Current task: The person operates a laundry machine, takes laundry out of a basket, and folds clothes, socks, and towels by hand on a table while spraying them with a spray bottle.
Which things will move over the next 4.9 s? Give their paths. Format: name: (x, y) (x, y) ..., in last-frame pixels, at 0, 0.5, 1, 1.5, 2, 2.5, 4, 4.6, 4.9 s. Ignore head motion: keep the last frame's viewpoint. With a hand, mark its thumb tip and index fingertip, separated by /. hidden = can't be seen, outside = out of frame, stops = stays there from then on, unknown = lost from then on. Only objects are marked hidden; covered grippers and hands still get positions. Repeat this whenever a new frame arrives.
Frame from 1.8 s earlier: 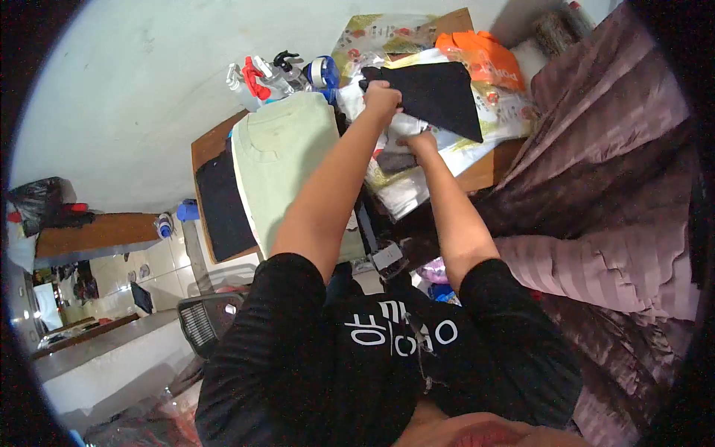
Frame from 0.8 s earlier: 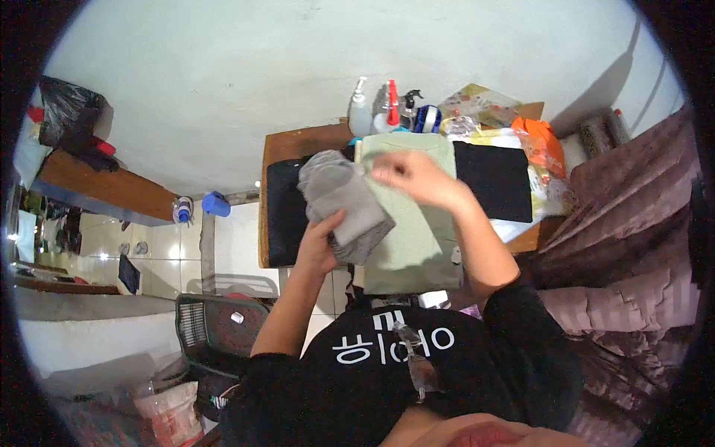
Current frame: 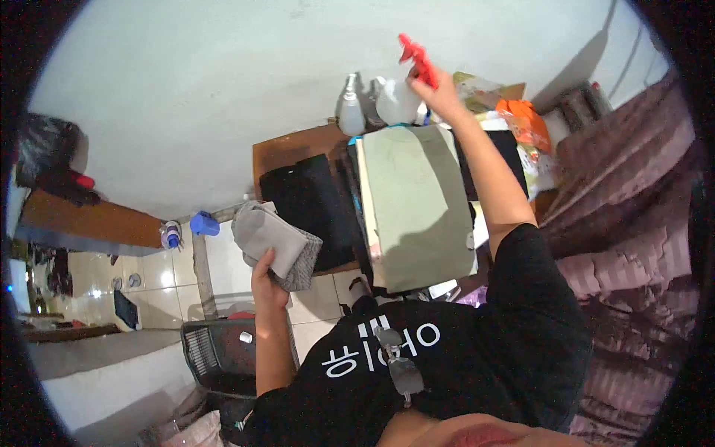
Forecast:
white spray bottle with red trigger: (402, 94) (538, 215) (539, 247) (557, 208) (551, 208) (562, 207) (553, 206) (543, 233) (546, 220)
grey patterned socks: (293, 259) (395, 236) (472, 231) (503, 233) (517, 189) (510, 184) (481, 158) stops
folded white and grey socks: (269, 237) (385, 199) (485, 203) (519, 214) (531, 173) (529, 183) (505, 161) stops
left hand: (270, 251)/(271, 237) (384, 217)/(376, 202) (482, 211)/(471, 199) (510, 209)/(507, 207) (525, 164)/(531, 167) (531, 195)/(524, 174) (480, 177)/(477, 160) (440, 209)/(439, 196) (373, 246)/(371, 232)
right hand: (410, 82)/(414, 78) (541, 158)/(530, 160) (556, 204)/(549, 210) (567, 192)/(577, 189) (553, 211)/(566, 204) (532, 192)/(529, 191) (555, 208)/(576, 202) (537, 195)/(534, 202) (551, 181)/(546, 184)

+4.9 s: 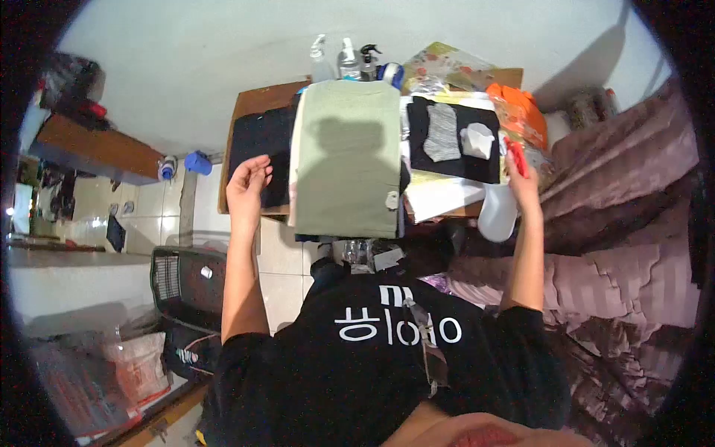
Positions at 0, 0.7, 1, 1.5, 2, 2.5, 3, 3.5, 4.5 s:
white spray bottle with red trigger: (500, 205) (262, 77) (282, 79) stops
folded light green T-shirt: (349, 159) (349, 159) (349, 159) (349, 159) (349, 159) (349, 159) (350, 157) (353, 141) (351, 159)
folded cream printed T-shirt: hidden hidden hidden hidden hidden hidden hidden (321, 208) (287, 158)
left hand: (261, 170)/(265, 159) (266, 229)/(271, 216) (249, 211)/(254, 202) (295, 207)/(296, 195) (290, 209)/(301, 202) (297, 211)/(301, 200) (303, 208)/(302, 195) (297, 167)/(309, 160) (307, 176)/(303, 163)
right hand: (507, 155)/(506, 161) (242, 38)/(262, 40) (266, 59)/(283, 51) (347, 159)/(350, 167) (366, 234)/(361, 235) (400, 220)/(394, 215) (381, 203)/(382, 199) (402, 177)/(399, 173) (376, 188)/(387, 182)

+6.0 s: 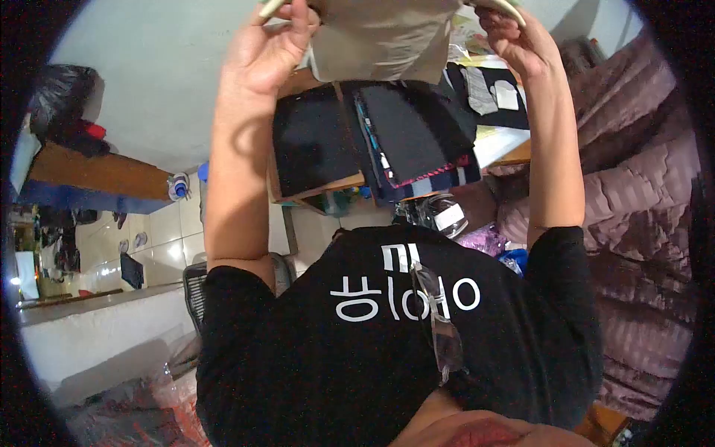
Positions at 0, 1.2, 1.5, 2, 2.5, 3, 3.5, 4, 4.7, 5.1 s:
white spray bottle with red trigger: hidden (314, 56) (288, 57) (331, 194) (321, 195) (313, 175) (319, 184) (278, 65) (308, 54) (308, 54)
folded light green T-shirt: (385, 9) (294, 132) (294, 132) (294, 132) (294, 131) (291, 126) (286, 118) (289, 131) (285, 130) (276, 110)
folded cream printed T-shirt: (382, 39) hidden hidden hidden hidden (258, 145) (258, 145) hidden hidden (252, 133)
folded black T-shirt: (315, 139) hidden hidden hidden hidden hidden hidden hidden hidden (308, 162)
left hand: (275, 6)/(281, 7) (273, 180)/(265, 176) (272, 186)/(263, 181) (273, 181)/(277, 183) (292, 165)/(301, 170) (286, 149)/(296, 151) (281, 140)/(294, 141) (264, 182)/(261, 178) (273, 175)/(275, 175) (274, 169)/(274, 169)
right hand: (499, 0)/(486, 4) (308, 43)/(325, 29) (277, 38)/(286, 30) (308, 166)/(320, 165) (308, 174)/(315, 164) (295, 146)/(307, 145) (303, 169)/(318, 170) (275, 39)/(283, 29) (291, 133)/(287, 113) (290, 123)/(283, 119)

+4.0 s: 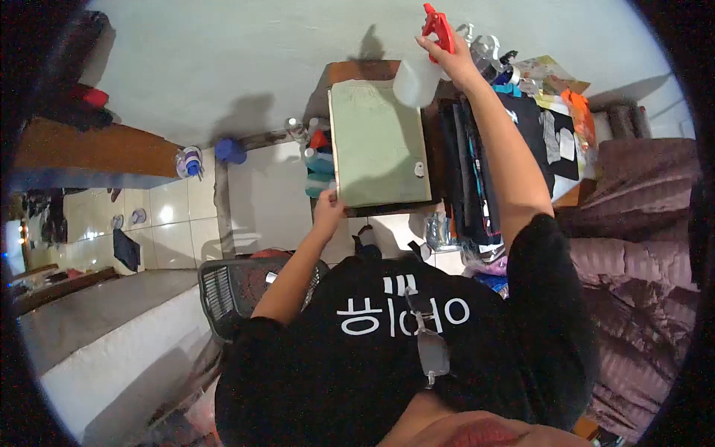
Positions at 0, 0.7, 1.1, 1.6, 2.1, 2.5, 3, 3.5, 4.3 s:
white spray bottle with red trigger: (418, 76) (426, 61) stops
folded light green T-shirt: (380, 143) (375, 141) (373, 117) (374, 123) (375, 129) (386, 156) hidden hidden hidden
folded cream printed T-shirt: hidden hidden (362, 152) (381, 28) hidden hidden hidden hidden hidden
folded black T-shirt: hidden hidden (395, 183) (383, 157) (300, 205) (366, 122) (372, 131) stops
left hand: (343, 200)/(336, 191) (352, 191)/(349, 188) (352, 183)/(348, 180) (366, 182)/(367, 177) (285, 196)/(293, 191) (313, 106)/(331, 92) (346, 164)/(340, 157) (342, 156)/(334, 146) (340, 104)/(331, 97)
right hand: (421, 39)/(425, 28) (399, 157)/(399, 131) (400, 144)/(388, 134) (392, 3)/(393, 2) (390, 209)/(384, 180) (410, 119)/(396, 121) (412, 151)/(420, 143) (419, 159)/(429, 149) (410, 110)/(423, 92)

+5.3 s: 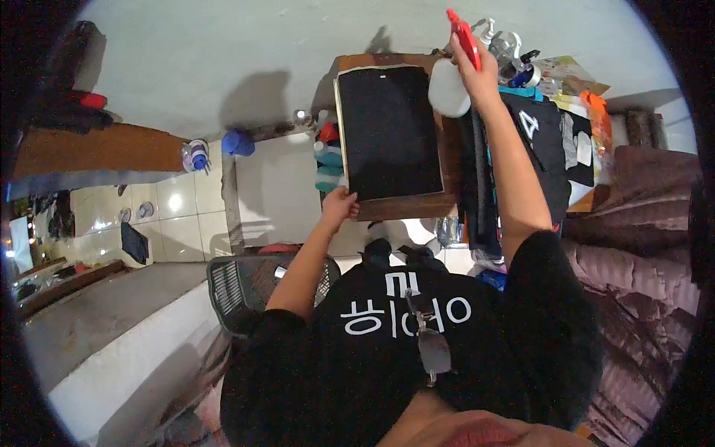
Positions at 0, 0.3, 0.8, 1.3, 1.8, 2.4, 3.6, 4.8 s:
white spray bottle with red trigger: (451, 80) (450, 228) (450, 104) (453, 61) stops
black shorts with number 24: (538, 159) (538, 159) (538, 159) (538, 159) (527, 171) (516, 160) (613, 187) (579, 149)
left hand: (356, 195)/(353, 196) (346, 197)/(344, 198) (326, 193)/(326, 190) (372, 200)/(374, 195) (540, 138)/(552, 133) (536, 100)/(528, 89) (622, 153)/(621, 156) (564, 157)/(568, 129)
right hand: (451, 43)/(452, 39) (430, 192)/(434, 191) (457, 67)/(469, 56) (479, 67)/(500, 51) (542, 253)/(545, 242) (541, 248)/(540, 240) (649, 216)/(646, 213) (604, 172)/(610, 165)

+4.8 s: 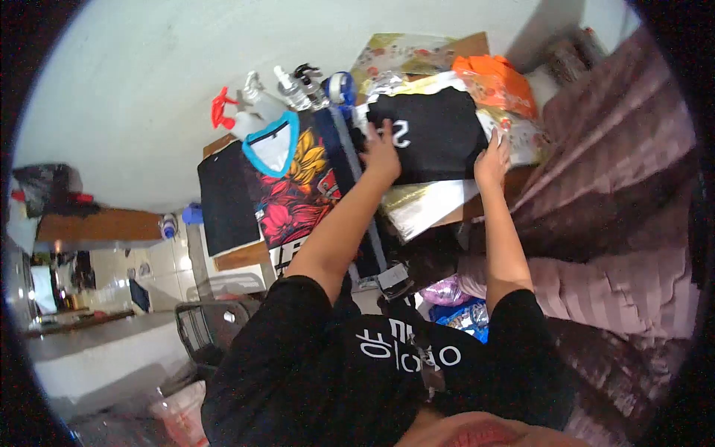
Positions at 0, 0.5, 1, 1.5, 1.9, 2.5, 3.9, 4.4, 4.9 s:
white spray bottle with red trigger: (244, 124) (244, 124) (241, 126) (265, 106) (496, 210) (268, 107) (245, 126) stops
colorful futsal jersey with blue collar: (296, 190) (296, 190) (296, 190) (296, 190) (296, 190) (296, 190) (308, 194) (297, 197) (189, 228)
left hand: (392, 159)/(382, 123) (314, 155)/(315, 144) (235, 268)/(236, 263) (231, 241)/(232, 232) (257, 251)/(256, 241) (253, 271)/(249, 261) (278, 259)/(277, 254) (275, 252)/(271, 235) (152, 262)/(146, 249)
right hand: (485, 149)/(496, 134) (325, 94)/(325, 71) (216, 114)/(227, 92) (187, 35)/(204, 33) (460, 145)/(471, 159) (200, 55)/(226, 48) (357, 230)/(363, 229) (331, 231)/(334, 220) (193, 206)/(191, 205)

